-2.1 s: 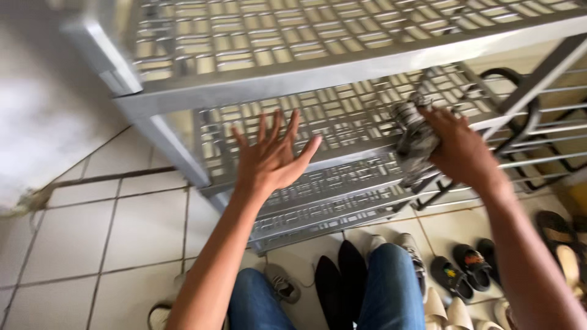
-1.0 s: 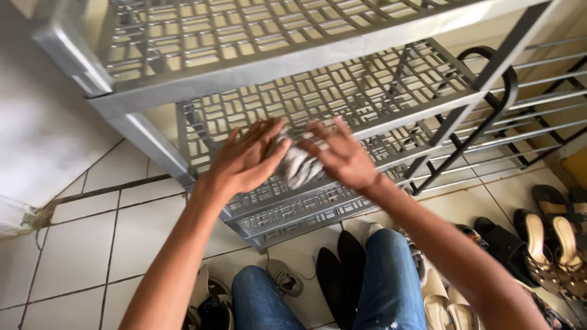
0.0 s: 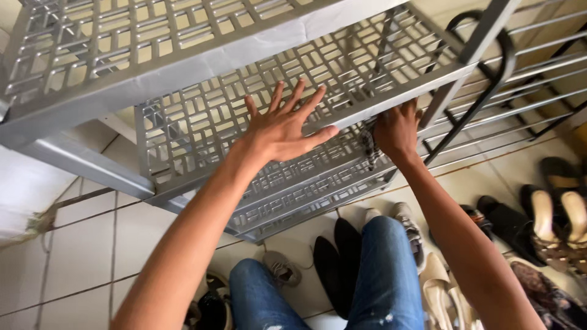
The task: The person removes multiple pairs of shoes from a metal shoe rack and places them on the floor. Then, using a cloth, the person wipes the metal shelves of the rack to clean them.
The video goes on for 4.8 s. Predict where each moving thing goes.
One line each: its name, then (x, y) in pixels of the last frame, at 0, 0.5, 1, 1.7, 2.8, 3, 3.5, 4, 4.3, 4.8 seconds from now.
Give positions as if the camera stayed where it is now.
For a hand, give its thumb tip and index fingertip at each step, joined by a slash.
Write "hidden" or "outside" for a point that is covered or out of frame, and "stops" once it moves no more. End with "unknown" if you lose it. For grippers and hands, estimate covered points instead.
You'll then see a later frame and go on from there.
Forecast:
grey and white striped cloth: (370, 140) hidden hidden hidden (408, 158) (383, 168) (285, 211) hidden hidden hidden
left hand: (335, 133)/(323, 90) (335, 131)/(325, 91) (333, 130)/(324, 91) (338, 129)/(328, 88) (339, 128)/(328, 89) (339, 129)/(327, 89) (340, 133)/(329, 88) (335, 138)/(326, 91) (336, 143)/(325, 91) (337, 147)/(328, 89)
right hand: (382, 120)/(383, 102) (239, 201)/(237, 189) (335, 138)/(337, 121) (219, 215)/(211, 199) (420, 170)/(425, 157) (381, 170)/(385, 164) (271, 223)/(262, 211) (365, 160)/(369, 154) (322, 173)/(327, 161) (252, 204)/(249, 188)

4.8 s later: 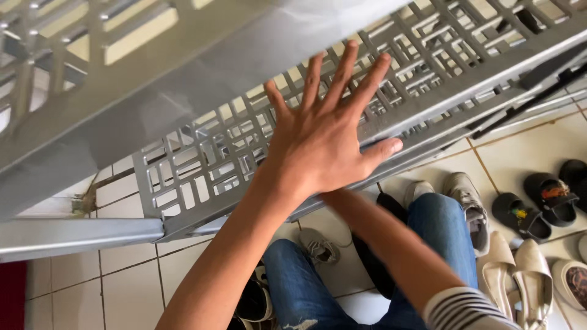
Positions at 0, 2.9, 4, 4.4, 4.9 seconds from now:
left hand: (397, 148)/(384, 57) (413, 197)/(409, 189) (303, 185)/(295, 174) (306, 179)/(293, 163) (299, 174)/(293, 163)
right hand: (279, 190)/(275, 173) (408, 122)/(403, 119) (312, 183)/(309, 172) (410, 135)/(413, 123) (322, 189)/(317, 180)

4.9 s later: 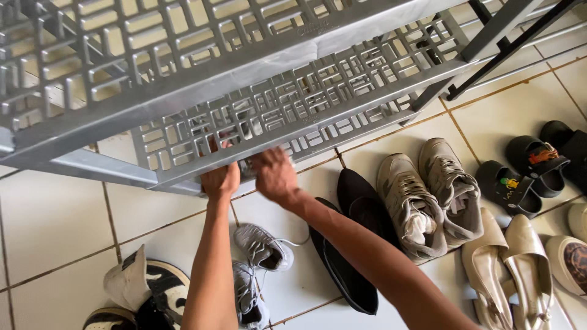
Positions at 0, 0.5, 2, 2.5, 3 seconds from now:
grey and white striped cloth: (251, 166) (372, 117) hidden outside outside
left hand: (233, 152)/(226, 138) (247, 148)/(223, 127) unknown
right hand: (266, 170)/(260, 159) (400, 134)/(380, 115) unknown

